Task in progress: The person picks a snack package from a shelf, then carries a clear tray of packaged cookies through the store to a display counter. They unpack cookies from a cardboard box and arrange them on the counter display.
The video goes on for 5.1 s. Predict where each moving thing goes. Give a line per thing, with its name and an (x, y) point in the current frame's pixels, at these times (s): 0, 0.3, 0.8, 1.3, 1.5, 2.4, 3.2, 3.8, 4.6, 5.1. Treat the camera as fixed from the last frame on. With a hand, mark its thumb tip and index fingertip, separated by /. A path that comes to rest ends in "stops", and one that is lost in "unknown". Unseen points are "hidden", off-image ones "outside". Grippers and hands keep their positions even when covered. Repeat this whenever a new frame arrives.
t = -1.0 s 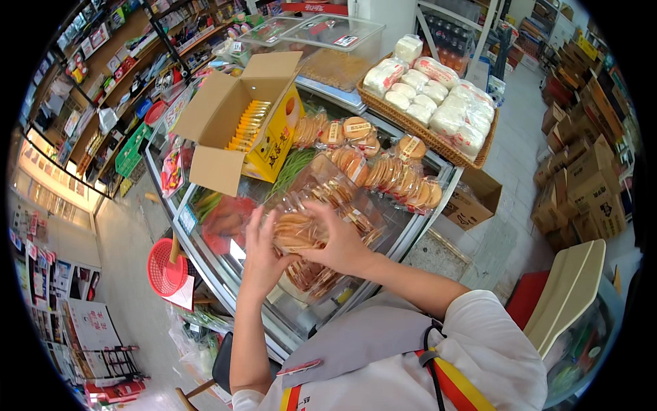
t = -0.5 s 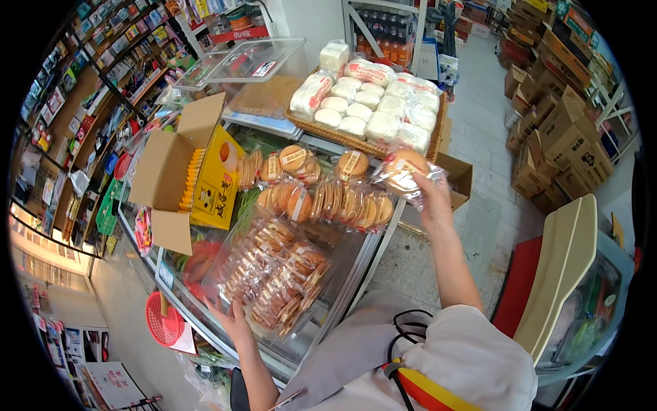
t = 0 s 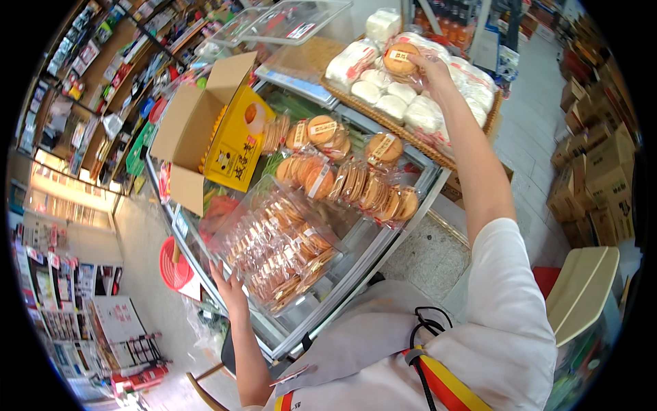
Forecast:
clear tray of packaged cookies: (275, 247) (280, 248) (278, 245) (284, 247) (283, 247) (293, 246) stops
stack of wrapped round cookies: (357, 185) (357, 185) (357, 185) (371, 174) (367, 168) (248, 249) (251, 260) (230, 238) stops
left hand: (232, 273)/(209, 260) (236, 283)/(212, 266) (242, 274)/(218, 259) (251, 275)/(225, 259) (250, 275)/(224, 260) (251, 276)/(222, 253) (252, 285)/(215, 249) (242, 263)/(209, 241) (245, 255)/(202, 235) (238, 259)/(202, 237)
right hand: (412, 58)/(418, 56) (396, 102)/(401, 99) (346, 162)/(379, 151) (364, 168)/(389, 148) (360, 173)/(384, 146) (263, 264)/(243, 217) (272, 288)/(243, 233) (249, 256)/(228, 209) (245, 257)/(226, 214) (298, 203)/(292, 177)

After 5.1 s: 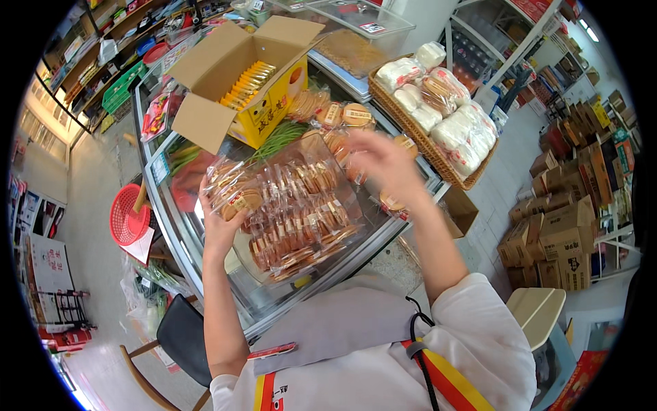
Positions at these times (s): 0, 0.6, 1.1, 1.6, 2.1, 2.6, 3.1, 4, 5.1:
short stack of wrapped round cookies: (404, 147) (401, 157) (402, 161) (394, 155) (282, 233) (239, 221) (264, 227) (245, 231) (253, 226)
small pile of wrapped round cookies: (394, 203) (394, 203) (394, 203) (394, 203) (394, 203) (394, 203) (394, 203) (390, 201) (272, 258)
left hand: (247, 212)/(209, 176) (250, 221)/(208, 190) (253, 221)/(207, 189) (257, 221)/(211, 190) (261, 218)/(213, 186) (259, 253)/(214, 213) (277, 247)/(225, 219) (258, 244)/(215, 225) (270, 248)/(223, 216)
right hand: (354, 165)/(351, 140) (411, 148)/(411, 151) (416, 153)/(414, 155) (394, 153)/(397, 149) (318, 222)/(280, 205) (258, 250)/(222, 245) (286, 241)/(275, 195) (385, 203)/(389, 185) (298, 263)/(278, 246)

